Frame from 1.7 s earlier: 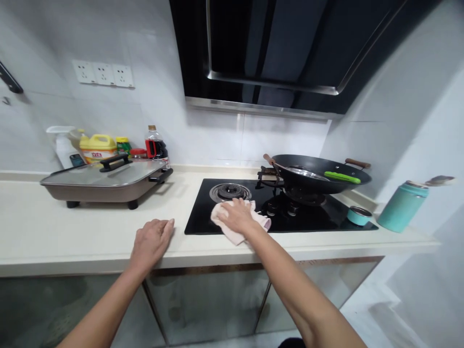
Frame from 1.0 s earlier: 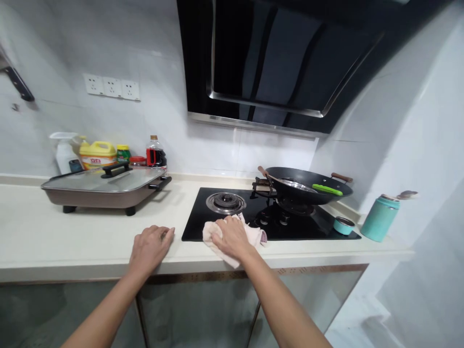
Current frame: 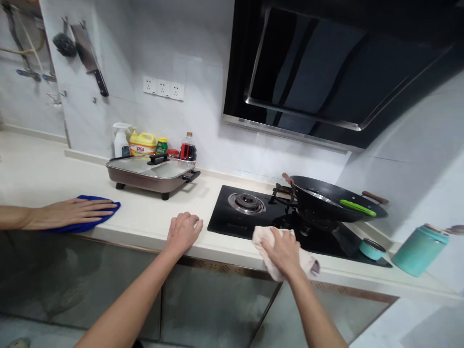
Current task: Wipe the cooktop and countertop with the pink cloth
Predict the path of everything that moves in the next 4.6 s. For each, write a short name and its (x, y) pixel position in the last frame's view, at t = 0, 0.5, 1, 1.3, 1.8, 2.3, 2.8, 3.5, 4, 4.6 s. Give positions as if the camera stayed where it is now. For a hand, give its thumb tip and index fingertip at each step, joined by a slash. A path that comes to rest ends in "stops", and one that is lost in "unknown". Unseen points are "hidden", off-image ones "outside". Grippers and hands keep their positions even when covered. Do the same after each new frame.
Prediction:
pink cloth: (281, 254) (225, 247) (281, 255) (294, 256) (220, 245) (284, 255) (315, 261) (224, 244) (242, 240) (259, 234)
right hand: (264, 239)/(271, 230) (209, 241)/(215, 229) (266, 243)/(270, 233) (280, 241)/(286, 235) (204, 242)/(211, 227) (270, 244)/(273, 233) (300, 245)/(306, 238) (209, 261)/(215, 233) (239, 234)/(242, 225) (253, 227)/(258, 219)

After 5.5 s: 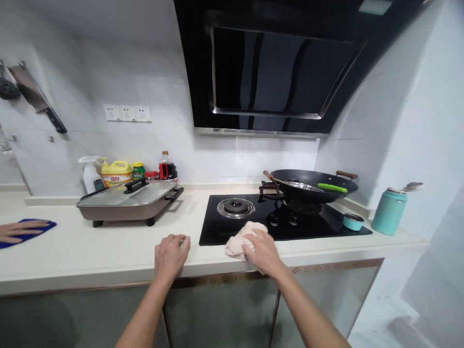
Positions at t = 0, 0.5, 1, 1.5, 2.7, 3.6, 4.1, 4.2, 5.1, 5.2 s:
pink cloth: (247, 242) (318, 237) (223, 252) (265, 259) (207, 269) (228, 252) (248, 249) (248, 245) (198, 255) (197, 255)
left hand: (186, 239)/(187, 240) (187, 240)/(187, 242) (186, 241)/(187, 243) (187, 241)/(187, 244) (198, 248)/(204, 242) (236, 261)/(229, 243) (265, 254)/(257, 233) (263, 250)/(253, 229) (207, 252)/(207, 235) (207, 251)/(207, 237)
right hand: (245, 246)/(243, 238) (314, 238)/(314, 232) (215, 269)/(216, 251) (272, 278)/(262, 253) (211, 271)/(206, 252) (261, 246)/(258, 238) (264, 237)/(260, 238) (263, 237)/(260, 238) (260, 243)/(259, 238) (261, 242)/(259, 238)

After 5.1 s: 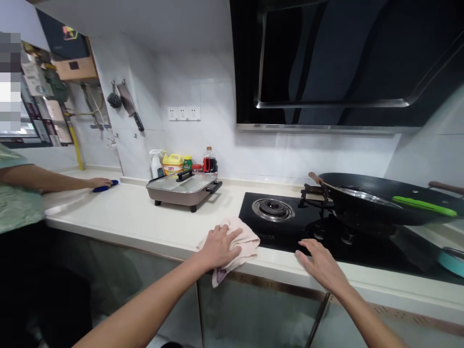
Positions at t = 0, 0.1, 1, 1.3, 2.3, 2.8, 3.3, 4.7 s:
pink cloth: (231, 246) (230, 246) (275, 232) (288, 257) (217, 235) (230, 207) (241, 201) hidden
left hand: (239, 246)/(241, 229) (239, 244)/(240, 231) (292, 231)/(288, 225) (306, 265)/(303, 257) (232, 226)/(234, 223) (240, 201)/(239, 196) (252, 200)/(249, 197) unknown
right hand: (299, 251)/(297, 245) (300, 251)/(297, 245) (308, 240)/(304, 240) (313, 240)/(307, 239) (308, 261)/(305, 250) unknown

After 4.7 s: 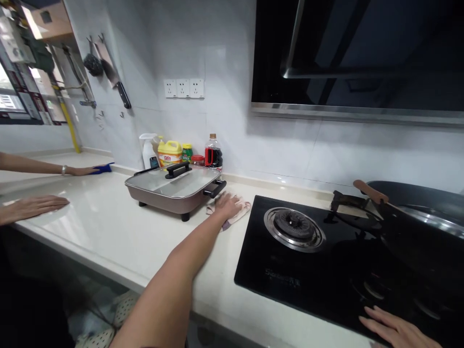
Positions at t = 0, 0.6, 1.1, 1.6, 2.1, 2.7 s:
pink cloth: hidden (206, 238) (153, 253) (105, 247) (203, 300) (221, 303)

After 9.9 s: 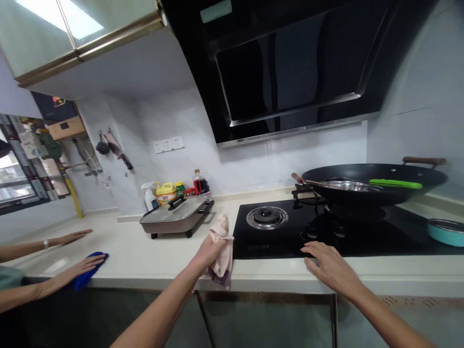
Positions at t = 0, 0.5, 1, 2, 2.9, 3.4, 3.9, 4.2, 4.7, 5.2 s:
pink cloth: (220, 251) (240, 233) (309, 283) (200, 279) (261, 274) (300, 289) (255, 276) (262, 274) (386, 270) (311, 272)
left hand: (233, 244)/(230, 230) (257, 229)/(254, 225) (331, 286)/(326, 251) (199, 284)/(211, 265) (264, 281)/(274, 264) (307, 290)/(314, 266) (234, 248)/(234, 246) (232, 246)/(232, 249) (234, 248)/(233, 250) (239, 250)/(236, 249)
right hand: (308, 259)/(300, 252) (306, 251)/(303, 249) (320, 240)/(312, 245) (311, 247)/(310, 254) (313, 241)/(311, 249) (302, 293)/(302, 259) (245, 272)/(236, 260) (265, 273)/(252, 265) (397, 278)/(376, 251) (318, 281)/(307, 258)

